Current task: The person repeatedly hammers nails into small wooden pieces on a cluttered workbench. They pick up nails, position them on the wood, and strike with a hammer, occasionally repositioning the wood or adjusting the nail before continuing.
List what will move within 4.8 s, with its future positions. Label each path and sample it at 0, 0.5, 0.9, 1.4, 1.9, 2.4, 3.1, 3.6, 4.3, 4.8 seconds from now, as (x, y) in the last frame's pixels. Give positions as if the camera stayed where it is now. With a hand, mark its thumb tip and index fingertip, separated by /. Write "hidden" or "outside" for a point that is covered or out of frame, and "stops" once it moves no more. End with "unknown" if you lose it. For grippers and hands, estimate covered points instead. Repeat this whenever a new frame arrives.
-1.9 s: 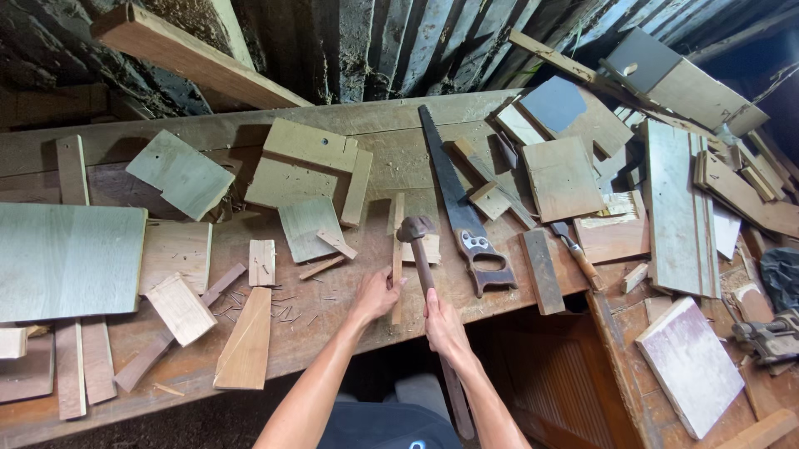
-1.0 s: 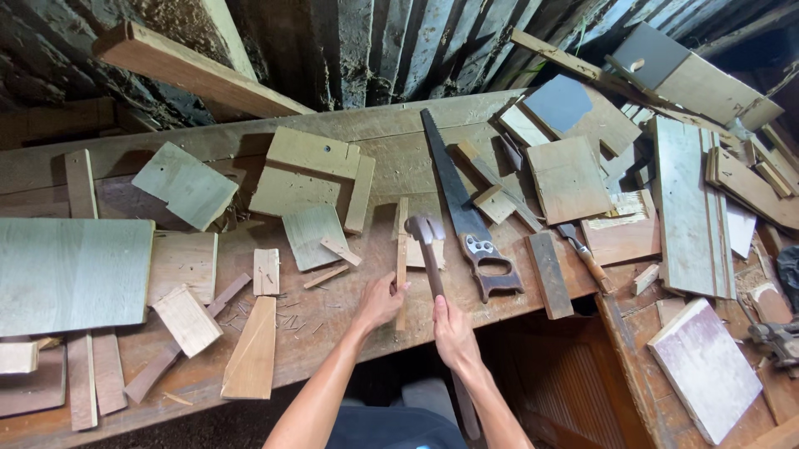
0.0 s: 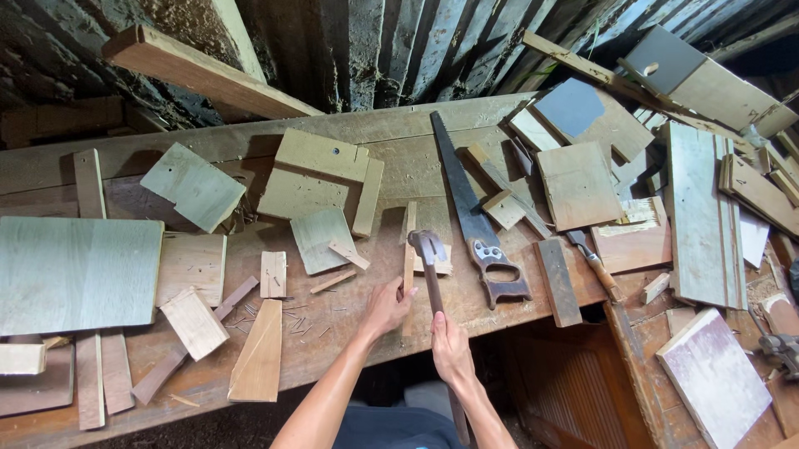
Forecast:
claw hammer: (436, 299) (436, 299) (435, 292) (460, 302) (453, 304) (439, 311) (447, 316) (443, 321) (423, 328) (422, 330)
long thin wooden strip: (408, 267) (406, 270) (407, 270) (397, 283) (398, 281) (398, 273) (399, 295) stops
small pale flat wood block: (433, 258) (433, 258) (433, 258) (424, 267) (423, 286) (420, 284) (417, 284) (413, 284) stops
short brown wooden stick: (333, 282) (333, 282) (333, 282) (333, 282) (333, 282) (333, 282) (333, 282) (333, 282) (331, 301) (336, 291)
left hand: (416, 291)/(406, 295) (414, 292)/(406, 290) (414, 291)/(404, 293) (399, 300)/(399, 308) (403, 301)/(384, 286) (401, 290)/(391, 282) (410, 304)/(385, 290) (406, 301)/(394, 301) (331, 311)/(320, 296) (331, 301)/(326, 303)
right hand: (440, 311)/(433, 334) (441, 308)/(440, 330) (441, 300)/(441, 326) (464, 310)/(458, 335) (450, 312)/(453, 335) (433, 323)/(439, 344) (442, 330)/(446, 351) (439, 334)/(443, 356) (415, 342)/(433, 366) (416, 343)/(431, 365)

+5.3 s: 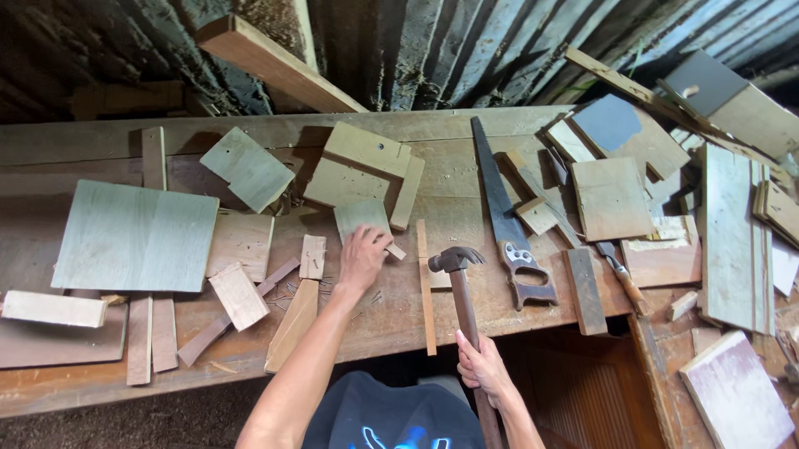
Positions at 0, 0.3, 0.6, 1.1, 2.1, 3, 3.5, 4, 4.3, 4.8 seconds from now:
claw hammer: (467, 319) (471, 319) (473, 323) (462, 322) (474, 318) (458, 293) (474, 293) stops
small pale green square board: (361, 221) (354, 229) (351, 238) (351, 241) (367, 248) stops
short pale wooden stick: (391, 247) (384, 244) (385, 252) (387, 252) (407, 247) stops
left hand: (387, 251)/(392, 238) (383, 251)/(380, 240) (383, 262)/(378, 246) (393, 263)/(383, 248) (415, 254)/(405, 245) (417, 259)/(409, 246) (400, 310)/(389, 303) (425, 272)/(414, 245) (425, 274)/(417, 242) (399, 256)/(410, 246)
right hand: (458, 332)/(469, 351) (462, 333)/(472, 352) (465, 335)/(476, 356) (453, 334)/(465, 355) (464, 329)/(476, 349) (443, 303)/(452, 319) (455, 305)/(471, 319) (464, 308)/(481, 320) stops

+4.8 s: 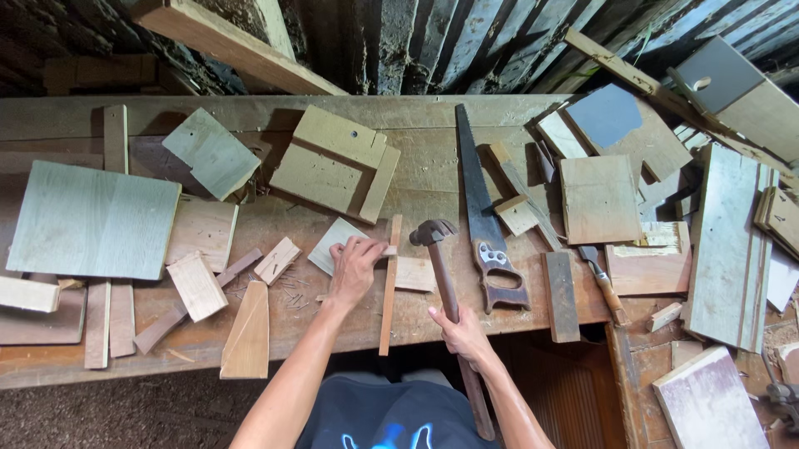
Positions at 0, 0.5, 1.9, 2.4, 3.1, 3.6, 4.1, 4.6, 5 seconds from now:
claw hammer: (448, 298) (448, 299) (446, 306) (432, 307) (431, 310) (448, 309) (481, 290) (492, 305) (502, 304)
small pale green square board: (340, 247) (342, 250) (343, 253) (336, 255) (338, 256) (340, 262) (417, 263) (442, 262) (449, 255)
short pale wooden stick: (381, 249) (385, 259) (387, 264) (379, 261) (383, 261) (379, 252) (401, 298) (417, 298) (420, 280)
left hand: (373, 255)/(385, 245) (376, 265)/(387, 255) (382, 267)/(389, 258) (378, 263)/(388, 256) (387, 266)/(392, 258) (379, 260)/(381, 250) (410, 305)/(403, 291) (420, 300)/(412, 288) (421, 280)/(418, 279)
right hand: (430, 310)/(448, 325) (430, 311)/(446, 323) (428, 319)/(444, 331) (439, 316)/(437, 343) (438, 320)/(441, 349) (457, 314)/(443, 340) (492, 297)/(470, 320) (501, 310)/(484, 334) (514, 307)/(496, 333)

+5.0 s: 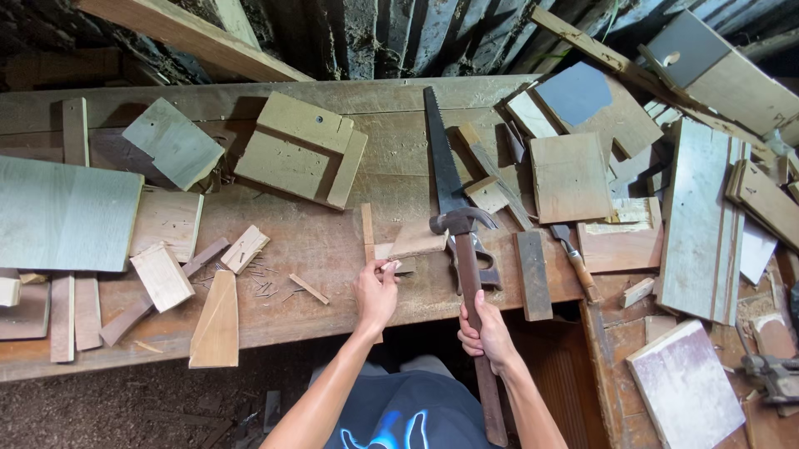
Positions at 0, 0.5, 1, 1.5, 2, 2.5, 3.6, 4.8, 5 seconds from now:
claw hammer: (471, 287) (468, 277) (464, 287) (468, 283) (447, 287) (465, 275) (340, 253) (445, 273) (455, 273)
small pale green square board: (418, 239) (387, 229) (398, 234) (399, 244) (394, 237) stops
short pale wooden stick: (391, 266) (399, 256) (416, 257) stops
left hand: (392, 266)/(390, 265) (397, 271)/(411, 278) (371, 258)/(390, 198) (411, 287)/(381, 216) (386, 291)/(370, 214) (403, 277)/(350, 246) (276, 276)/(271, 262) (388, 254)/(386, 251) (387, 249)/(385, 247)
right hand: (481, 290)/(465, 316) (479, 282)/(464, 310) (475, 289)/(462, 318) (478, 289)/(467, 316) (457, 294)/(451, 321) (470, 281)/(471, 310) (341, 259)/(338, 283) (449, 283)/(438, 304) (458, 284)/(446, 305)

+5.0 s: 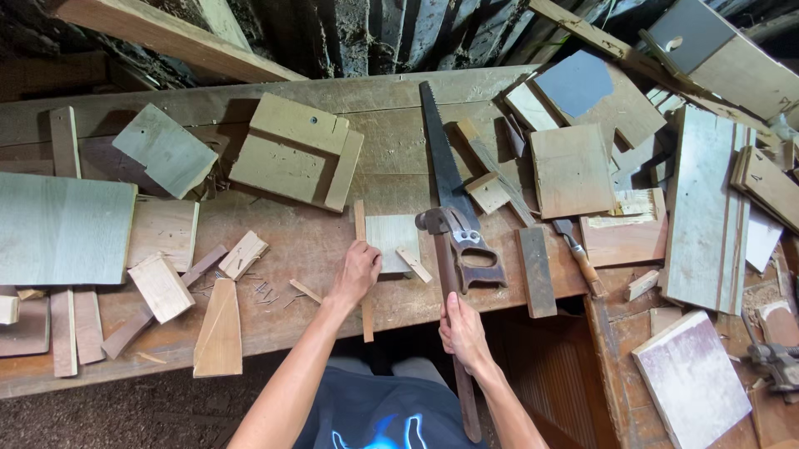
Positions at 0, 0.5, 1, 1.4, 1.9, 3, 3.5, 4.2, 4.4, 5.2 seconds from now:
claw hammer: (449, 284) (425, 294) (425, 299) (430, 305) (421, 307) (393, 316) (391, 321) (395, 325) (398, 327) (393, 323)
left hand: (379, 260)/(377, 258) (368, 270)/(366, 264) (368, 263)/(366, 261) (372, 269)/(369, 267) (371, 270)/(369, 265) (368, 270)/(363, 270) (367, 270)/(364, 268) (371, 274)/(366, 262) (372, 275)/(363, 259) (372, 275)/(361, 252)
right hand: (452, 295)/(442, 317) (431, 305)/(428, 328) (431, 311)/(426, 334) (435, 315)/(432, 340) (427, 318)/(424, 341) (397, 327)/(388, 351) (395, 337)/(394, 365) (397, 337)/(399, 362) stops

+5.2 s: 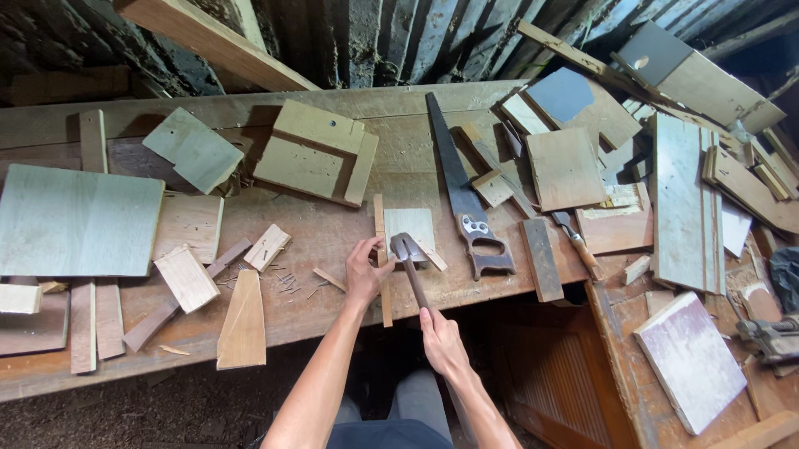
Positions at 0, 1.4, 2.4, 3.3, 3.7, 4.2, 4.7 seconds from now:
claw hammer: (421, 301) (428, 302) (445, 285) (427, 305) (433, 299) (430, 312) (417, 305)
left hand: (395, 262)/(385, 240) (395, 263)/(385, 239) (410, 257)/(373, 233) (387, 281)/(363, 272) (396, 303)/(375, 276) stops
right hand: (425, 313)/(428, 333) (431, 310)/(431, 326) (448, 292)/(442, 314) (432, 315)/(430, 339) (435, 308)/(432, 333) (431, 315)/(426, 336) (421, 318)/(419, 340)

